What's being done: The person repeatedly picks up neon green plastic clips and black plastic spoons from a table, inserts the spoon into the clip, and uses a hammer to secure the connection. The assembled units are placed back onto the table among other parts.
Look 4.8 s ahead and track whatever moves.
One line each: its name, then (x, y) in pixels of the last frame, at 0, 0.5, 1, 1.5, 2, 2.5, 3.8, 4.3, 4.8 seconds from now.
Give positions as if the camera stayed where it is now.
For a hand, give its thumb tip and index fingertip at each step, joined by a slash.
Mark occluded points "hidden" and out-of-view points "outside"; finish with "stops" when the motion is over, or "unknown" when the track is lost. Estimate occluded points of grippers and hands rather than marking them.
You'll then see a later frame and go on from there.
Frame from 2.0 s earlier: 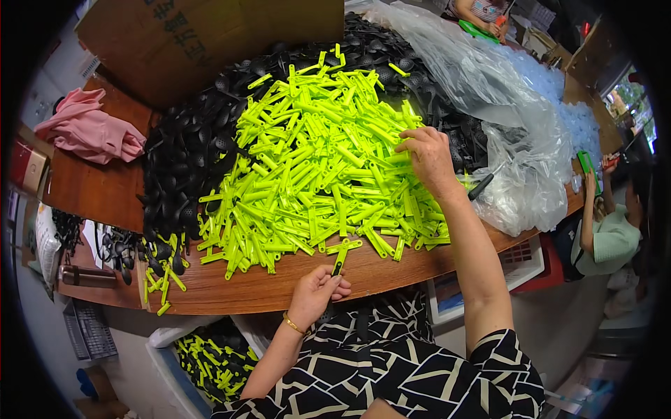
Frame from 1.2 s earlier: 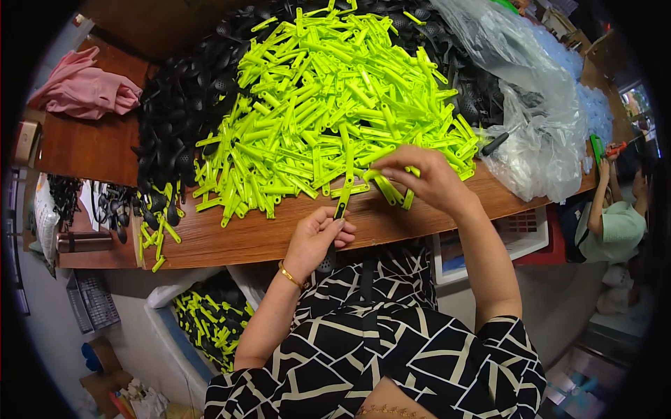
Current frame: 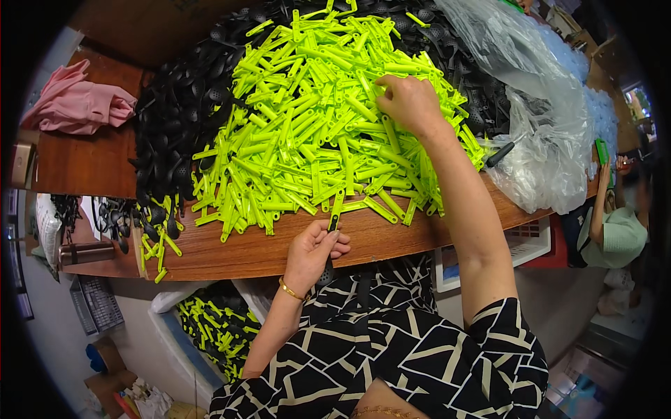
small hammer with black grip: (506, 150) (506, 150) (506, 150) (506, 150) (506, 150) (506, 150) (523, 165) (394, 240) (336, 269)
black spoon with green handle: (332, 230) (335, 231) (330, 230) (341, 241) (345, 245) (350, 250) (301, 262) (306, 280) (309, 275)
neon green plastic clip: hidden hidden hidden (350, 211) (353, 224) (363, 235) (306, 241) (307, 255) (308, 251)
left hand: (335, 232)/(340, 226) (338, 233)/(343, 227) (335, 230)/(338, 224) (348, 239)/(352, 223) (350, 245)/(354, 237) (349, 252)/(350, 247) (303, 260)/(303, 259) (308, 278)/(315, 273) (314, 276)/(324, 279)
right hand: (382, 100)/(381, 87) (425, 112)/(423, 91) (381, 90)/(382, 66) (348, 220)/(341, 195) (351, 233)/(344, 206) (359, 244)/(357, 223) (517, 178)/(516, 156) (409, 264)/(406, 241) (374, 276)/(359, 263)

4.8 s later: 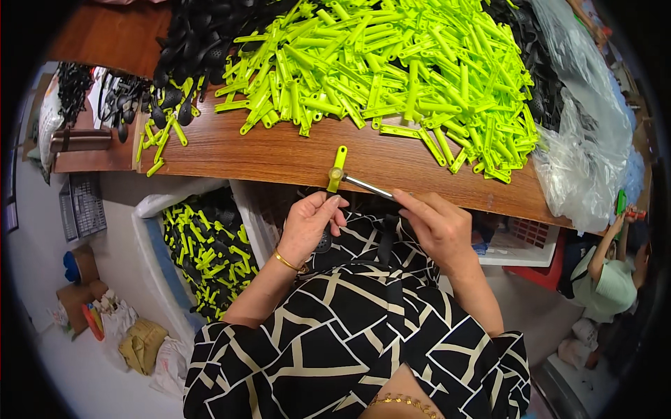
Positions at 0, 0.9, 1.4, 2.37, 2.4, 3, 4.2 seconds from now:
small hammer with black grip: (375, 191) (381, 195) (479, 142) (557, 184) stops
black spoon with green handle: (330, 196) (336, 195) (285, 204) hidden hidden hidden hidden
neon green plastic clip: (338, 169) (346, 169) (283, 180) hidden hidden hidden hidden
neon green plastic clip: hidden hidden hidden (289, 133) (296, 160) stops
left hand: (336, 198)/(345, 205) (339, 198)/(342, 192) (289, 205)/(288, 194) (360, 148)/(366, 125) (364, 146)/(369, 124) (307, 155)/(273, 109) outside
right hand: (407, 215)/(399, 194) (412, 219)/(407, 196) (489, 183)/(494, 163) (500, 104)/(500, 91) (508, 103)/(509, 91) (438, 148)/(435, 128) (454, 68)/(451, 55)

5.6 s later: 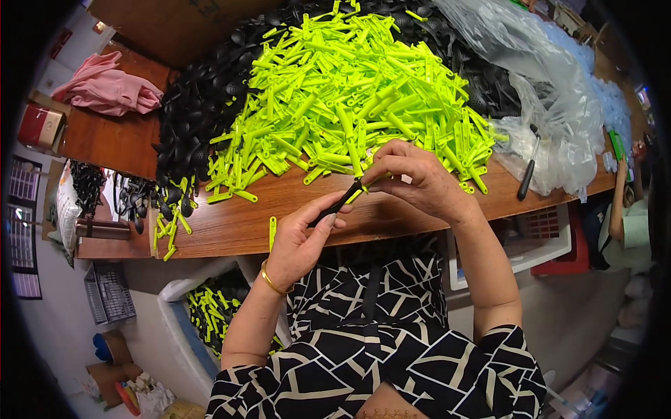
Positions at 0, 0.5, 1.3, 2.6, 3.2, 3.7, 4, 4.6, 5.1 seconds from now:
small hammer with black grip: (530, 164) (530, 164) (530, 164) (530, 164) (530, 164) (530, 164) (533, 162) (473, 181) (371, 236)
black plastic spoon: (335, 206) (363, 231) (358, 263) (347, 253) (347, 269) (332, 266) (326, 262) (330, 270) (332, 268)
neon green plastic clip: (362, 190) (394, 210) (373, 237) (360, 240) (356, 250) (345, 244) (325, 233) (328, 228) (333, 224)
neon green plastic clip: hidden (355, 193) (355, 193) (364, 229) (357, 247) (344, 243) (323, 232) (329, 226) (333, 222)
left hand: (333, 217)/(343, 194) (350, 247)/(364, 223) (365, 258)/(373, 250) (356, 251)/(358, 243) (350, 265)/(354, 259) (341, 261)/(344, 260) (337, 252)/(342, 250) (331, 254)/(344, 246) (336, 250)/(348, 244)
right hand: (377, 191)/(369, 179) (396, 220)/(390, 208) (385, 246)/(379, 241) (371, 240)/(366, 224) (360, 251)/(365, 241) (416, 219)/(417, 201) (529, 181)/(538, 170) (476, 215)/(480, 193) (411, 252)/(400, 234)

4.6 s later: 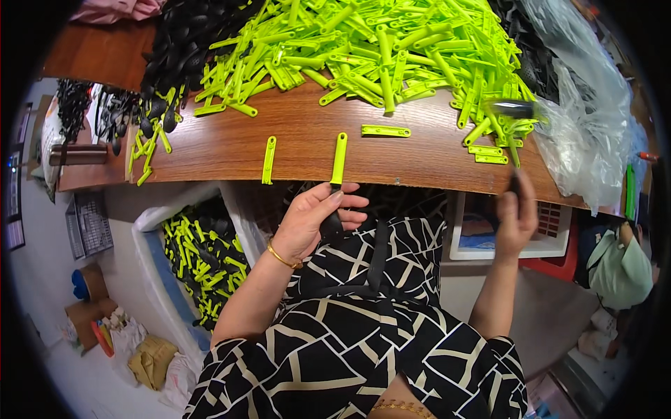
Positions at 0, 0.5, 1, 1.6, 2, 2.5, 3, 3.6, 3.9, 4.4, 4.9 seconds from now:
small hammer with black grip: (514, 152) (397, 180) (533, 144) (545, 147) stops
neon green plastic clip: (340, 160) (345, 156) (329, 170) hidden hidden hidden hidden hidden hidden hidden hidden
neon green plastic clip: (340, 158) (346, 154) (328, 168) hidden hidden hidden hidden hidden hidden hidden hidden
neon green plastic clip: (269, 160) (269, 160) (269, 160) (269, 160) (288, 161) (380, 79) (402, 129) (402, 113) (408, 105) (457, 93) (435, 96)
black perforated plastic spoon: hidden hidden hidden hidden hidden hidden hidden (223, 5) outside (439, 51) (414, 49)
left hand: (338, 193)/(353, 186) (345, 188)/(358, 184) (326, 194)/(338, 195) (189, 224)/(171, 221) (284, 175)/(277, 147) (251, 85)/(228, 60) (219, 38)/(215, 34) (216, 1)/outside outside (440, 58)/(443, 48) (417, 51)/(415, 40)
right hand: (508, 189)/(518, 168) (438, 211)/(437, 186) (528, 177)/(535, 159) (495, 135)/(499, 120) (307, 155)/(293, 146) (394, 81)/(395, 76) (407, 139)/(412, 129) (408, 127)/(407, 117) (412, 119)/(406, 99) (455, 94)/(450, 82) (437, 100)/(431, 84)

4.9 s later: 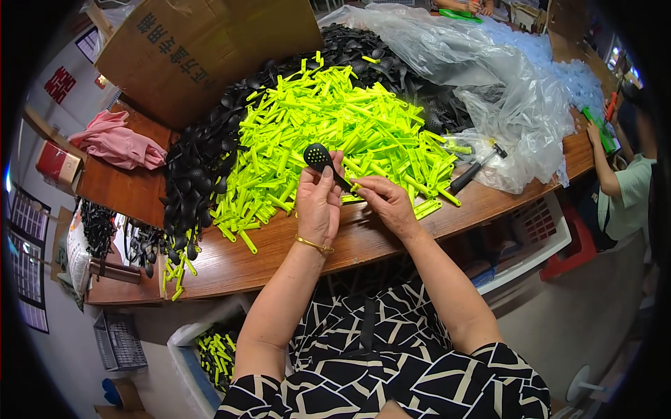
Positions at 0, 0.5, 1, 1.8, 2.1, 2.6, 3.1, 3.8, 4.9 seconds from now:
neon green plastic clip: (359, 189) (367, 194) (384, 218) (369, 224) (366, 239) (357, 239) (318, 212) (328, 213) (328, 212)
black perforated plastic spoon: (326, 166) (326, 189) (341, 227) (345, 236) (353, 244) (334, 290) (316, 256) (321, 257) (323, 258)
left hand: (328, 167)/(326, 159) (309, 190)/(314, 173) (340, 236)/(349, 222) (344, 242)/(351, 233) (350, 253)/(356, 237) (344, 262)/(353, 262) (317, 230)/(323, 228) (323, 231)/(332, 228) (324, 230)/(330, 229)
right hand: (361, 191)/(353, 182) (369, 199)/(365, 192) (374, 224)/(369, 212) (364, 232)/(362, 221) (373, 240)/(366, 232) (367, 257)/(351, 255) (360, 198)/(349, 182) (370, 156)/(364, 143) (396, 148)/(392, 142)

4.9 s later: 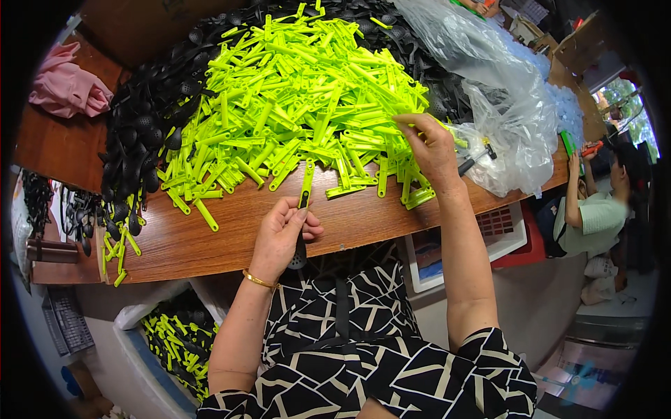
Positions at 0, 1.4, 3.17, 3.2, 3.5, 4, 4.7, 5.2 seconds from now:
small hammer with black grip: (473, 161) (473, 161) (473, 161) (473, 161) (473, 161) (473, 161) (473, 161) (472, 176)
neon green plastic clip: (307, 185) (318, 184) (341, 196) (341, 196) (342, 209) (349, 213) (329, 239) (306, 248)
black perforated plastic spoon: (299, 240) (321, 243) (329, 227) (329, 228) (328, 237) (326, 245) (315, 275) (307, 287)
neon green plastic clip: hidden (368, 198) (355, 198) (358, 195) (349, 208) (351, 211) (329, 236) (306, 245)
left hand: (303, 207)/(309, 206) (322, 209)/(328, 200) (339, 228)/(341, 218) (339, 228)/(341, 218) (340, 232)/(342, 223) (342, 237)/(344, 232) (323, 259)/(326, 257) (307, 267)/(315, 267)
right hand: (402, 127)/(399, 118) (360, 197)/(359, 187) (358, 194)/(355, 180) (359, 194)/(357, 180) (348, 210)/(346, 193) (349, 211)/(344, 190) (432, 186)/(426, 175) (462, 172)/(469, 172)

